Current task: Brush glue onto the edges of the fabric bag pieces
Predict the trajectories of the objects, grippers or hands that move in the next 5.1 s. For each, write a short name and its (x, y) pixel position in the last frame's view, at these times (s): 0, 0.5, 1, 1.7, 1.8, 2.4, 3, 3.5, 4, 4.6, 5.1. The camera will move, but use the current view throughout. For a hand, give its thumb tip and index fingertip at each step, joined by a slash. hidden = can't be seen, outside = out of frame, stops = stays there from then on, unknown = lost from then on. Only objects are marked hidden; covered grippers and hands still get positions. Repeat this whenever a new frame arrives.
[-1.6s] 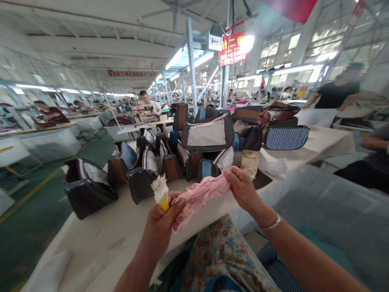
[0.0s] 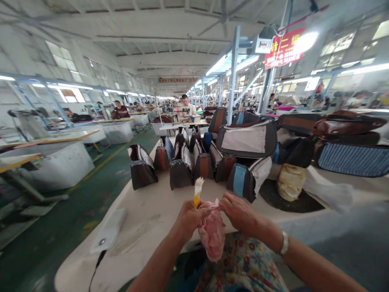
yellow-handled glue brush: (198, 194) (184, 194) (187, 193) (184, 190) (183, 191) (127, 238) hidden hidden hidden hidden hidden
pink cloth rag: (211, 228) (199, 224) (200, 227) (191, 212) stops
left hand: (216, 208)/(209, 214) (201, 205)/(196, 211) (203, 206)/(196, 213) (190, 196)/(184, 204) (188, 195)/(183, 203) (140, 237)/(140, 238) unknown
right hand: (227, 208)/(223, 212) (212, 204)/(213, 205) (207, 210)/(211, 215) (223, 209)/(224, 221) (222, 211)/(223, 223) (204, 228)/(195, 225) unknown

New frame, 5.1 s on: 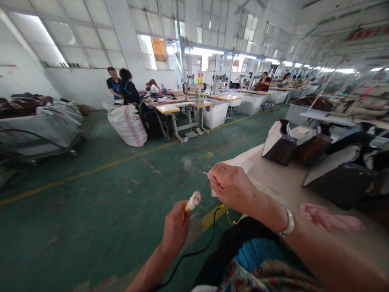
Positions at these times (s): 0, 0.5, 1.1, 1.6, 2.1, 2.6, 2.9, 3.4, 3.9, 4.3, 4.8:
yellow-handled glue brush: (191, 204) (194, 204) (227, 195) (249, 202) (254, 206) (246, 207) (236, 203) (252, 201) (255, 217) (260, 222) (261, 225)
left hand: (188, 209)/(192, 207) (192, 208)/(195, 208) (236, 203)/(237, 199) (238, 200)/(242, 196) (244, 206)/(248, 200) (234, 201)/(232, 203) (223, 193)/(220, 197) (169, 166)/(164, 170) (176, 173)/(179, 170) (250, 235)/(245, 203) (251, 221)/(263, 221)
right hand: (211, 181)/(212, 187) (216, 181)/(216, 188) (231, 191)/(230, 198) (254, 190)/(251, 198) (256, 193)/(252, 200) (255, 196)/(253, 203) (245, 196)/(245, 205) (250, 199)/(249, 207) (249, 205)/(248, 216) (251, 209)/(249, 217) (254, 205)/(252, 214)

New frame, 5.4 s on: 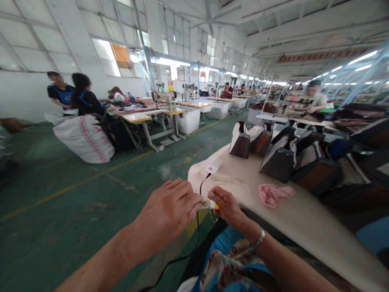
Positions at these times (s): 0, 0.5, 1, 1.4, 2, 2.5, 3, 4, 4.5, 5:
yellow-handled glue brush: (210, 204) (204, 205) (217, 202) (198, 201) (191, 192) (196, 197) (192, 197) (196, 205) stops
left hand: (198, 204)/(201, 204) (189, 200)/(187, 204) (148, 185)/(149, 188) (212, 214)/(206, 193) (197, 200)/(202, 197) (200, 203)/(203, 205) (199, 206)/(199, 216) (202, 213)/(201, 222) stops
right hand: (209, 193)/(211, 202) (206, 197)/(208, 206) (211, 196)/(213, 203) (209, 188)/(206, 193) (218, 197)/(209, 194) (210, 199)/(211, 207) (213, 191)/(214, 203) (210, 182)/(209, 189) (208, 195)/(207, 200) (206, 195)/(206, 203)

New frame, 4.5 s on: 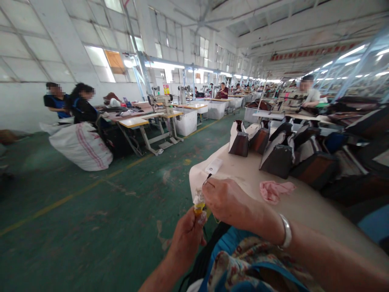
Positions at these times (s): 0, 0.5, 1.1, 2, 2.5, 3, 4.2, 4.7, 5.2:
left hand: (206, 214)/(206, 224) (205, 214)/(205, 224) (204, 213)/(206, 220) (206, 212)/(209, 214) (206, 214)/(206, 218) (202, 216)/(201, 224) (201, 213)/(202, 214) (200, 214)/(200, 213) (199, 215)/(197, 213)
right hand: (210, 196)/(210, 200) (208, 196)/(208, 203) (214, 194)/(213, 201) (219, 186)/(219, 193) (224, 183)/(224, 190) (225, 184)/(226, 191) (225, 185)/(226, 191) (230, 187)/(232, 193) (230, 186)/(231, 192)

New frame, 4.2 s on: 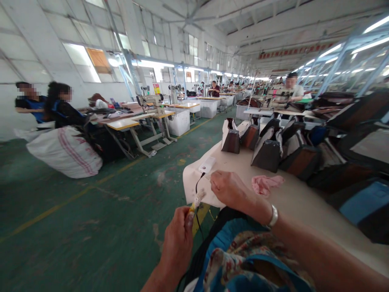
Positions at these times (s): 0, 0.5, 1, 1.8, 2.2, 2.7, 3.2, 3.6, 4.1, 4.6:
right hand: (215, 185)/(215, 191) (219, 186)/(221, 193) (220, 185)/(220, 192) (213, 196)/(216, 204) (214, 200)/(215, 207) (217, 199)/(220, 206) (216, 197)/(218, 205) (219, 197)/(221, 205) (218, 202)/(220, 208) (222, 189)/(223, 196)

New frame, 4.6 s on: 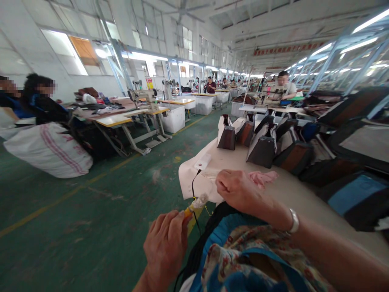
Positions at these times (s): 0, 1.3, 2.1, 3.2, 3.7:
yellow-handled glue brush: (193, 208) (213, 187) (216, 188) (213, 193) (212, 193)
left hand: (186, 217)/(184, 217) (200, 193)/(200, 185) (199, 184)/(205, 181) (201, 187)/(204, 187) (202, 183)/(201, 188)
right hand: (220, 186)/(221, 193) (214, 177)/(213, 186) (217, 180)/(217, 186) (213, 190)/(214, 197) (212, 190)/(213, 197)

